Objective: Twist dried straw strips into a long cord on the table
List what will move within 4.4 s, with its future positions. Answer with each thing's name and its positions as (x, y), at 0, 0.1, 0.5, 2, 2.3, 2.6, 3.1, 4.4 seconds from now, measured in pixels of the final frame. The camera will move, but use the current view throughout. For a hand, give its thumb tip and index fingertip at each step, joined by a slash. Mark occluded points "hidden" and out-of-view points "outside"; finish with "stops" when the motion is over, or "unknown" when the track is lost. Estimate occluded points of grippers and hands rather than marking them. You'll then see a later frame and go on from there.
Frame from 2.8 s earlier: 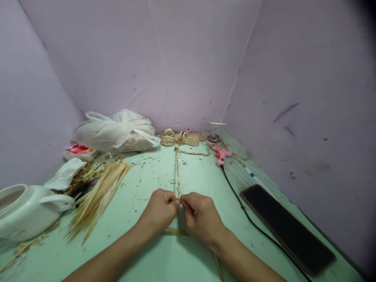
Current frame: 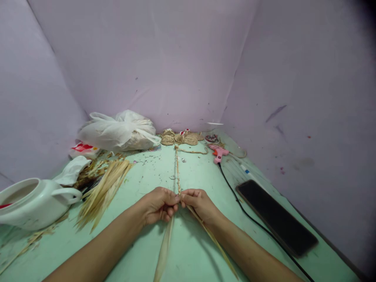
left hand: (182, 198)/(182, 205) (183, 198)/(181, 205) (177, 207)/(177, 206) (180, 203)/(178, 206) (179, 205)/(176, 207) (173, 205)/(169, 211) (181, 227)/(188, 221) (181, 208)/(177, 210)
right hand: (179, 195)/(183, 204) (179, 195)/(184, 204) (183, 204)/(181, 207) (189, 187)/(187, 195) (179, 203)/(178, 207) (181, 204)/(181, 204) (176, 200)/(179, 203) (185, 228)/(181, 225)

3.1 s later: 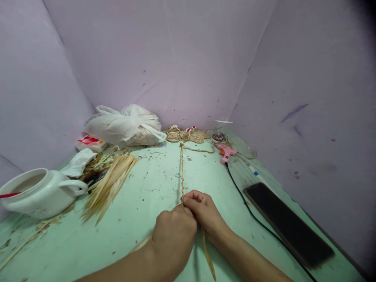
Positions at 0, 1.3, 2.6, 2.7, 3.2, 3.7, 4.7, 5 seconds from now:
left hand: (186, 226)/(193, 221) (187, 206)/(182, 209) unknown
right hand: (181, 198)/(184, 202) (190, 227)/(185, 224) (182, 201)/(183, 206) (182, 201)/(185, 209) (189, 208)/(187, 214) (187, 236)/(181, 228) (182, 206)/(184, 210) (181, 205)/(182, 211)

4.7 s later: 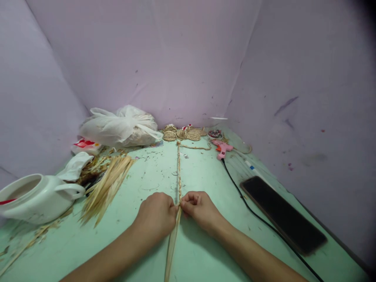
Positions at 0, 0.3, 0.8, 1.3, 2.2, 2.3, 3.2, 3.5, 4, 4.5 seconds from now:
left hand: (175, 209)/(171, 220) (179, 248)/(184, 234) (184, 206)/(185, 212) (176, 214)/(173, 217) (188, 211)/(188, 223) (188, 211)/(187, 222) (185, 230)/(187, 233) (183, 203)/(185, 202) (178, 212)/(174, 218) (184, 213)/(175, 217)
right hand: (180, 204)/(181, 208) (179, 202)/(180, 208) (180, 203)/(181, 209) (189, 213)/(188, 218) (182, 201)/(182, 199) (181, 205)/(181, 204) (180, 203)/(179, 208) (181, 202)/(185, 213) (191, 215)/(189, 222) (190, 235)/(183, 233)

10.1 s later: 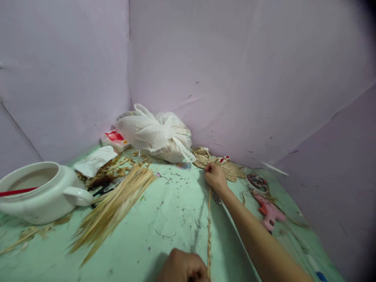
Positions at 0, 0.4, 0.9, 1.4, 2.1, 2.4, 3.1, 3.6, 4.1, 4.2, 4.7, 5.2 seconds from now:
braided straw cord: (209, 223) (194, 193) (199, 178) (198, 202) (204, 192) (200, 184) (207, 187) (207, 199) (202, 200) (202, 200) (200, 200) (213, 191)
right hand: (210, 172)/(206, 170) (224, 181)/(219, 176) (217, 202)/(210, 198) (214, 198)/(212, 180) (206, 198)/(207, 187) (204, 196)/(202, 200) (205, 199)/(206, 202) (203, 206)/(203, 189) (207, 213)/(210, 211) (206, 210)/(212, 210) (205, 213)/(214, 211) (241, 197)/(239, 196)

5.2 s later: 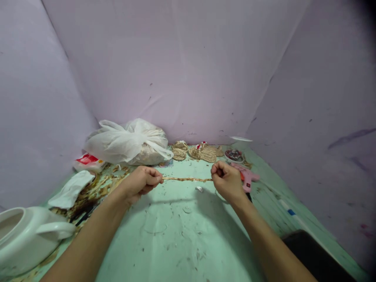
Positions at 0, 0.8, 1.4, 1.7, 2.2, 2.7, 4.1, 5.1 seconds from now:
braided straw cord: (187, 179) (175, 184) (186, 172) (181, 168) (181, 180) (182, 182) (181, 182) (177, 182)
left hand: (163, 180)/(159, 183) (177, 184)/(173, 191) (174, 186)/(174, 189) (178, 181)/(177, 183) (179, 187)/(175, 189) (178, 190)/(179, 188) (175, 185)/(180, 186) (174, 169)/(171, 173)
right hand: (214, 175)/(212, 175) (180, 183)/(177, 188) (202, 172)/(196, 170) (191, 178)/(184, 177) (183, 187)/(177, 187) (184, 184)/(180, 185) (182, 186)/(177, 188) (185, 188)/(188, 195)

